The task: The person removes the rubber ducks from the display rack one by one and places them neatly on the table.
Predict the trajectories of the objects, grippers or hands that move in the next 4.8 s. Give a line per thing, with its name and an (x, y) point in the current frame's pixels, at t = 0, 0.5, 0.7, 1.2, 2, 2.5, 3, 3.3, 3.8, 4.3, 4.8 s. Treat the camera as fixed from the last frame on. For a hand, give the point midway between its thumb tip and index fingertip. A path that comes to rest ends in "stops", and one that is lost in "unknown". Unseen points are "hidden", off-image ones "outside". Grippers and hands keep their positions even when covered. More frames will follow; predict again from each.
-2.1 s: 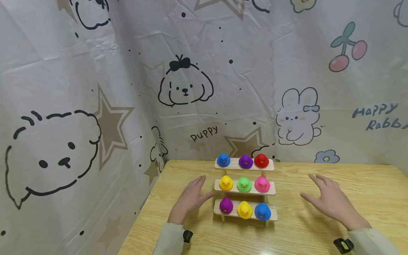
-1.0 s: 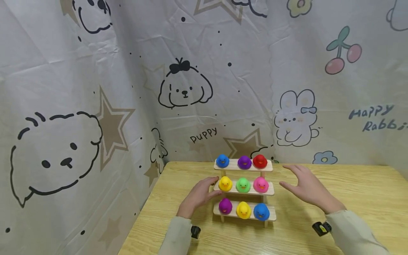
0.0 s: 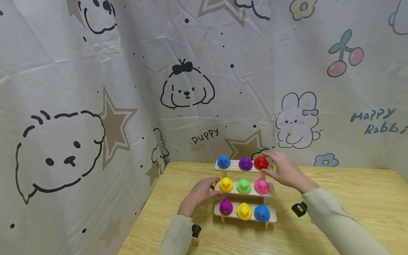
red rubber duck: (261, 163) (261, 163) (261, 162) (271, 163) (290, 172) (291, 181) (289, 188) (287, 190) stops
right hand: (260, 161) (257, 162) (257, 162) (268, 160) (286, 169) (287, 177) (285, 185) (283, 188) stops

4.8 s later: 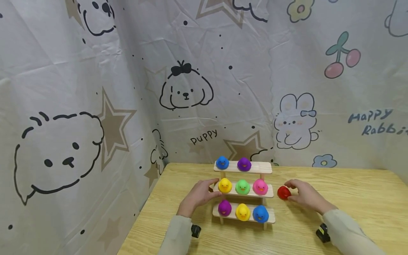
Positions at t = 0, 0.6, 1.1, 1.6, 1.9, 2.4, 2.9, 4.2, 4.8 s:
pink rubber duck: (260, 187) (260, 187) (260, 187) (260, 187) (260, 187) (260, 187) (260, 187) (282, 187) (293, 188)
right hand: (283, 191) (281, 189) (275, 188) (264, 186) (259, 186) (255, 186) (256, 186) (278, 187) (288, 188)

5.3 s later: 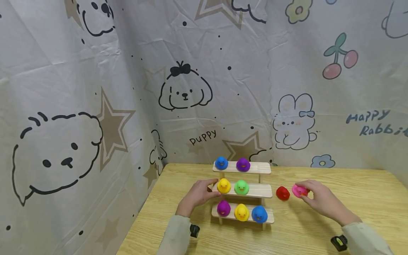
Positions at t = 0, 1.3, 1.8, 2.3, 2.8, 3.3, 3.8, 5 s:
right hand: (295, 189) (297, 193) (296, 192) (295, 193) (297, 193) (296, 195) (288, 201) (263, 210)

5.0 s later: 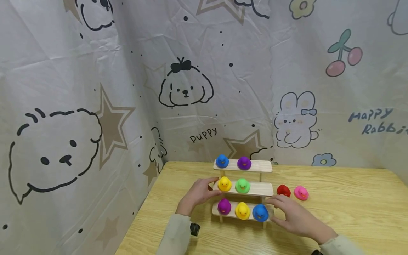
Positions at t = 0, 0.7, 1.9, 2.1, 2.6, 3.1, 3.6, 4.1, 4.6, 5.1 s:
blue rubber duck: (260, 213) (260, 214) (264, 213) (267, 213) (279, 211) (291, 204) (303, 198) (312, 194) (318, 193) (322, 193)
right hand: (265, 208) (259, 211) (260, 211) (264, 210) (275, 209) (287, 202) (298, 196) (307, 191) (312, 189) (316, 190)

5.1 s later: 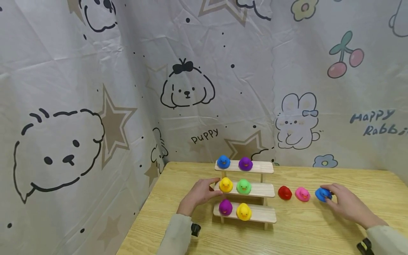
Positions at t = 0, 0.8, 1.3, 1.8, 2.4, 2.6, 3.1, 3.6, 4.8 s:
right hand: (318, 192) (321, 193) (322, 194) (322, 194) (322, 194) (321, 195) (314, 189) (300, 182) (265, 167)

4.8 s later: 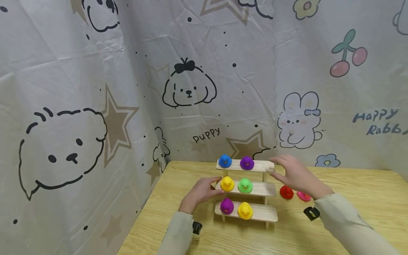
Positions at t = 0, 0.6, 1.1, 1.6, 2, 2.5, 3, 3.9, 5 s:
purple rubber duck: (247, 163) (247, 163) (247, 163) (247, 163) (247, 163) (259, 165) (276, 165) (292, 180) (293, 200)
right hand: (267, 166) (253, 163) (246, 162) (244, 162) (244, 163) (255, 164) (272, 165) (288, 179) (289, 199)

